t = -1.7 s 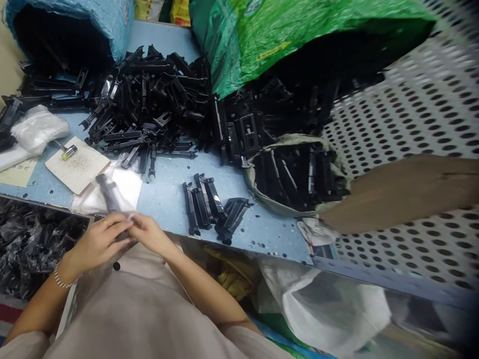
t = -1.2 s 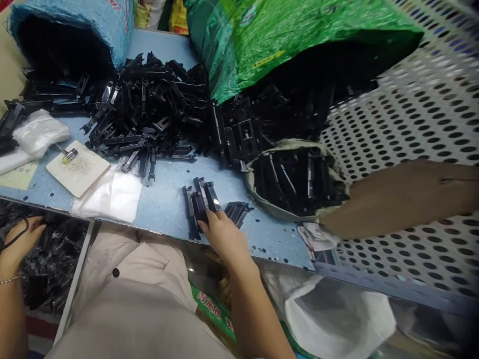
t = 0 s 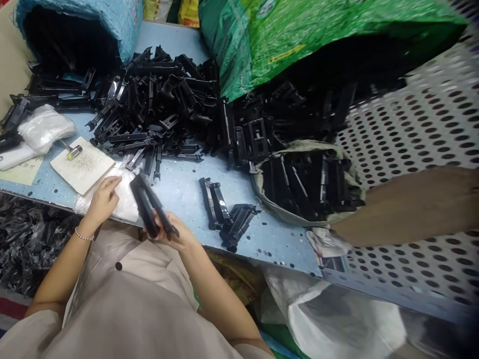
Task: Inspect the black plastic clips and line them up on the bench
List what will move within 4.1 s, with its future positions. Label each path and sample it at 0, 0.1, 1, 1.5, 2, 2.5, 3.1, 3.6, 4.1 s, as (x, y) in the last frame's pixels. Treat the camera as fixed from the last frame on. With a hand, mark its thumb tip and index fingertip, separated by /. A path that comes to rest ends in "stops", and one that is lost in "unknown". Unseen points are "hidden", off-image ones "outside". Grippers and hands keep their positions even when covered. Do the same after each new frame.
black plastic clip pair: (150, 206) (139, 208) hidden hidden hidden hidden hidden hidden hidden
black plastic clip pair: (213, 202) (213, 202) (209, 202) (159, 192) (153, 189) (138, 216) (134, 224) (100, 239) hidden
left hand: (112, 193)/(122, 178) (116, 201)/(128, 181) (72, 211)/(69, 211) (129, 194)/(126, 196) (114, 197)/(125, 193) (121, 223)/(140, 204) (103, 222)/(114, 199) (91, 257)/(98, 242) unknown
right hand: (151, 217)/(148, 220) (146, 217)/(142, 221) (216, 213)/(218, 208) (157, 210)/(154, 207) (154, 207)/(151, 201) (136, 217)/(134, 219) (133, 225)/(132, 228) (130, 243)/(120, 235) (249, 218)/(235, 208)

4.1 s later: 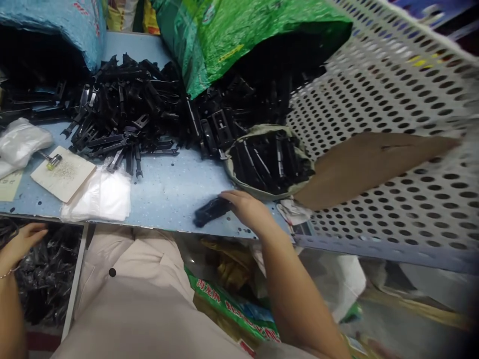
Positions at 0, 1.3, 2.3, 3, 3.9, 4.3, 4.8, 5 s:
black plastic clip pair: (213, 209) (131, 204) (94, 226) hidden hidden hidden hidden hidden
black plastic clip pair: hidden hidden hidden hidden (151, 162) (138, 191) stops
right hand: (226, 202)/(214, 195) (132, 215)/(127, 221) (116, 240)/(112, 237) (115, 231)/(114, 228) (160, 177)/(157, 172) (161, 181)/(157, 178) (146, 197)/(149, 197) (143, 217)/(149, 216)

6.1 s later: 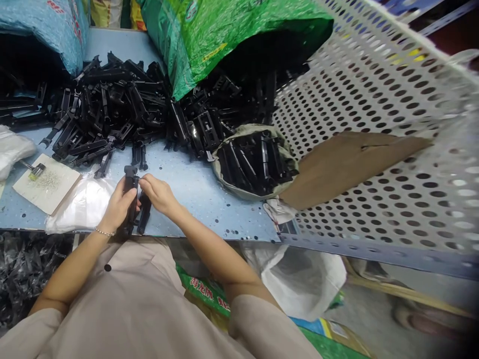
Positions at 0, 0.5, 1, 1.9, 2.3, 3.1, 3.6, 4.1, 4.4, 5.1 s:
black plastic clip pair: (130, 196) (133, 204) (149, 203) (183, 202) stops
black plastic clip pair: (138, 155) (139, 155) (135, 189) (125, 204) (163, 202) stops
black plastic clip pair: hidden hidden (150, 146) (151, 148) (137, 173) (122, 198) (134, 208) hidden hidden hidden
black plastic clip pair: hidden hidden hidden hidden hidden hidden (178, 129) (132, 191) (132, 194) (129, 203)
left hand: (136, 188)/(134, 181) (130, 193)/(128, 193) (126, 172)/(140, 167) (124, 187)/(123, 188) (118, 173)/(134, 174) (119, 181)/(123, 184) (135, 191)/(131, 179) (134, 189)/(139, 188) (136, 192)/(137, 193) (130, 192)/(131, 192)
right hand: (141, 184)/(141, 191) (139, 170)/(142, 164) (141, 205)/(135, 214) (145, 170)/(147, 170) (146, 182)/(138, 182) (130, 221)/(135, 225) (181, 139)/(182, 143) (148, 197)/(144, 203) (147, 176)/(145, 191) (156, 205)/(153, 194)

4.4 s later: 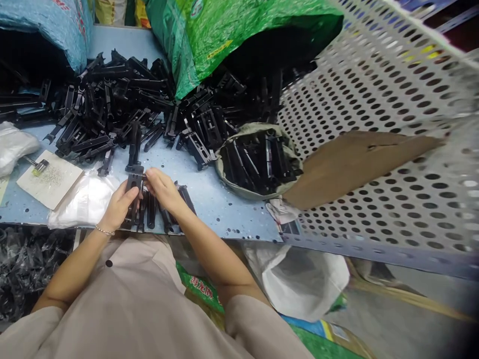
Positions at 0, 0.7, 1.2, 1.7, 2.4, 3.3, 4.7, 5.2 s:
black plastic clip pair: (134, 189) (130, 199) (168, 194) (143, 188) (129, 203) (121, 180) hidden hidden
left hand: (137, 187)/(138, 189) (132, 188)/(133, 188) (130, 167)/(131, 155) (138, 189)/(133, 168) (118, 210)/(121, 188) (90, 202)/(90, 202) (34, 244)/(32, 242) (108, 199)/(107, 202)
right hand: (149, 172)/(147, 187) (157, 202)/(155, 191) (160, 219)/(159, 213) (132, 216)/(134, 198) (137, 211)/(136, 195) (125, 188)/(121, 193) (154, 216)/(157, 206) (145, 215)/(140, 206)

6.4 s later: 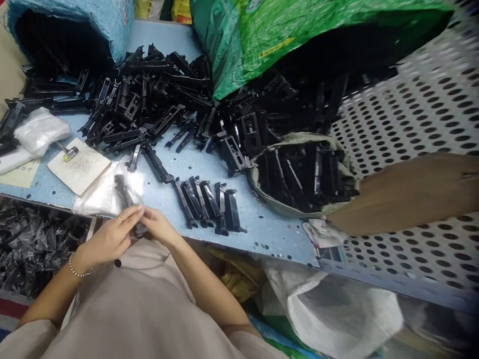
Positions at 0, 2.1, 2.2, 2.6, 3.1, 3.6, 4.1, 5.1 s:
black plastic clip pair: (230, 210) (230, 210) (230, 210) (230, 210) (230, 210) (230, 210) (230, 210) (228, 200)
black plastic clip pair: (210, 201) (210, 201) (210, 201) (210, 201) (205, 201) (192, 199) (153, 178) hidden
black plastic clip pair: (189, 201) (149, 189) (155, 194) (128, 204) hidden hidden hidden hidden
left hand: (132, 231)/(147, 208) (114, 194)/(125, 183) (116, 192)/(125, 178) (129, 233)/(147, 216) unknown
right hand: (132, 214)/(131, 215) (150, 205)/(150, 206) (154, 210)/(154, 212) (131, 223)/(134, 223) (211, 207)/(214, 196) (193, 211)/(190, 202) (148, 195)/(147, 194) (219, 209)/(219, 199)

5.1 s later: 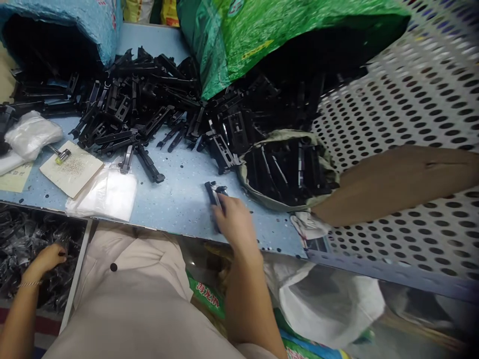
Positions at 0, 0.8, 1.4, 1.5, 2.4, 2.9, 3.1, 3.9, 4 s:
black plastic clip pair: (217, 197) (144, 190) (140, 210) (131, 209) hidden hidden hidden hidden hidden
black plastic clip pair: (150, 164) (150, 164) (150, 164) (150, 164) (153, 171) (147, 204) (144, 200) (175, 217) (175, 217)
black plastic clip pair: hidden hidden hidden hidden hidden hidden hidden (159, 164) (150, 179)
left hand: (68, 260)/(67, 259) (121, 194)/(119, 195) (108, 195)/(116, 181) (108, 195)/(113, 178) unknown
right hand: (210, 206)/(210, 197) (141, 204)/(137, 204) (144, 223)/(139, 225) (141, 223)/(138, 227) (161, 181)/(160, 174) (158, 195)/(156, 184) (152, 191)/(153, 192) (164, 177)/(161, 174) (163, 194)/(159, 190)

